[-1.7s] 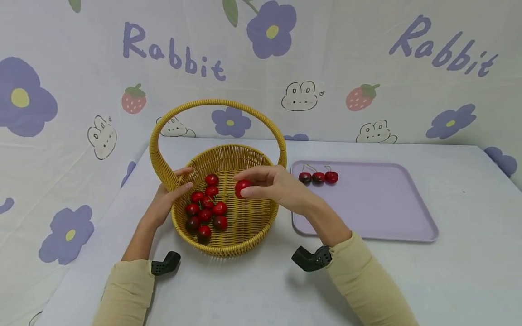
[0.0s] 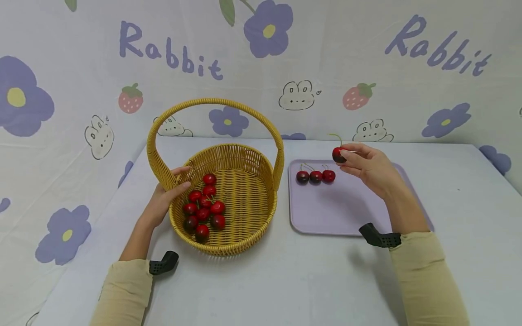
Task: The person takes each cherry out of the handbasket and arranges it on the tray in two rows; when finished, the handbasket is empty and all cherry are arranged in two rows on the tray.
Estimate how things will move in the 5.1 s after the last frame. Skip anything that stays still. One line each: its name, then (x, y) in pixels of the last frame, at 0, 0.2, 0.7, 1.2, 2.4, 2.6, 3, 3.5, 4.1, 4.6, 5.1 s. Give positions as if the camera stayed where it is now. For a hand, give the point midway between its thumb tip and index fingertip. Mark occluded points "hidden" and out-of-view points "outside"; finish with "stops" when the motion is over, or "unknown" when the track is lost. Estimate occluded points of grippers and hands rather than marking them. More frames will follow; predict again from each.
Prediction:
red cherry: (339, 155) (344, 158) (345, 168) (345, 176) stops
right hand: (337, 152) (340, 155) (342, 165) (339, 172) (340, 172) (340, 172) (341, 171) (343, 170) (358, 155) (353, 142) (333, 151)

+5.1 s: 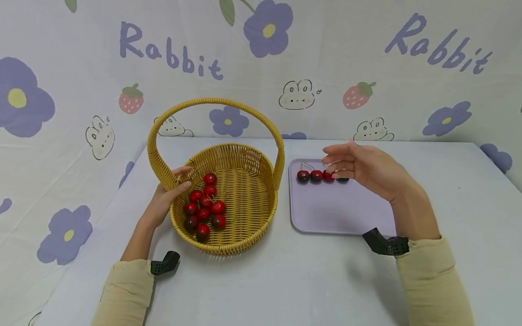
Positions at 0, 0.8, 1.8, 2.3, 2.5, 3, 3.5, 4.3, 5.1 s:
red cherry: (219, 221) (219, 221) (219, 221) (219, 228) (216, 231) (215, 236) (216, 224) (236, 199) (289, 179)
right hand: (334, 151) (266, 188) (228, 203) (224, 218) (223, 224) (222, 231) (221, 222) (238, 197) (287, 177)

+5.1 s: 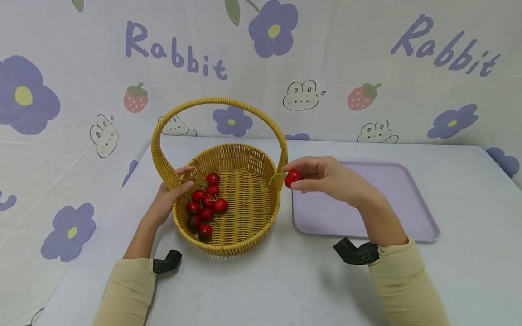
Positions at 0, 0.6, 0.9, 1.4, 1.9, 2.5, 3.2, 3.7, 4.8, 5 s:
red cherry: (293, 179) (333, 161) (351, 156) (362, 163) (362, 172) (360, 177) stops
right hand: (290, 178) (329, 158) (346, 153) (354, 161) (357, 169) (355, 173) (356, 173) stops

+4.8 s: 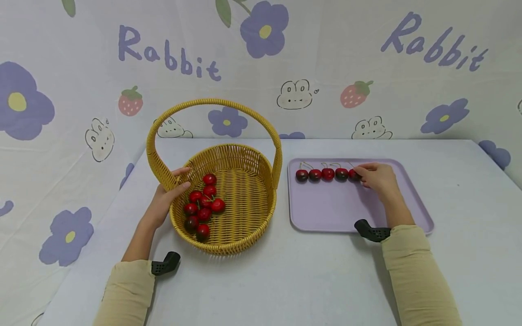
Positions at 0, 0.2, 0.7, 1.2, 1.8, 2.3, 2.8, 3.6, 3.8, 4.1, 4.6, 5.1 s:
right hand: (352, 169) (354, 168) (367, 147) (367, 129) (338, 141) (284, 179) (246, 199) (217, 210) (213, 215) (210, 220) (209, 226) (213, 219)

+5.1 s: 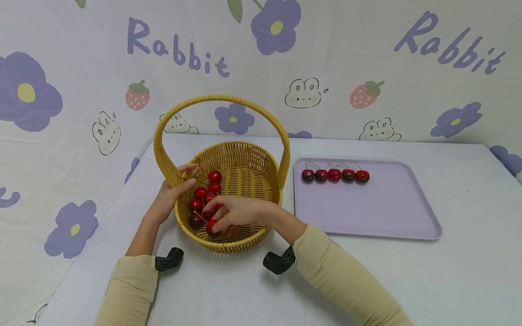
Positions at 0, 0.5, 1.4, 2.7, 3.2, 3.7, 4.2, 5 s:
red cherry: (213, 227) (210, 233) (215, 220) (250, 187) (260, 182) (293, 176) (331, 168) (371, 163)
right hand: (218, 217) (216, 228) (223, 216) (252, 184) (260, 179) (293, 173) (330, 166) (367, 159)

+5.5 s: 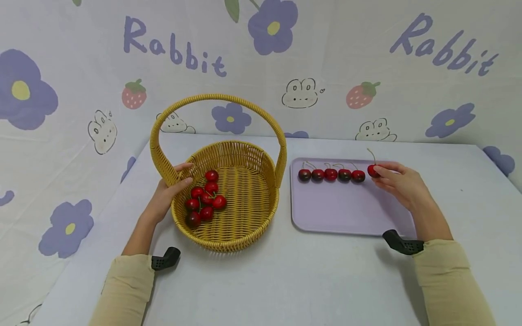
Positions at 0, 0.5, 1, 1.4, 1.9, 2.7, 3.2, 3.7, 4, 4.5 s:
right hand: (368, 167) (367, 173) (366, 173) (366, 173) (367, 173) (367, 174) (368, 174) (371, 172) (379, 168) (397, 148)

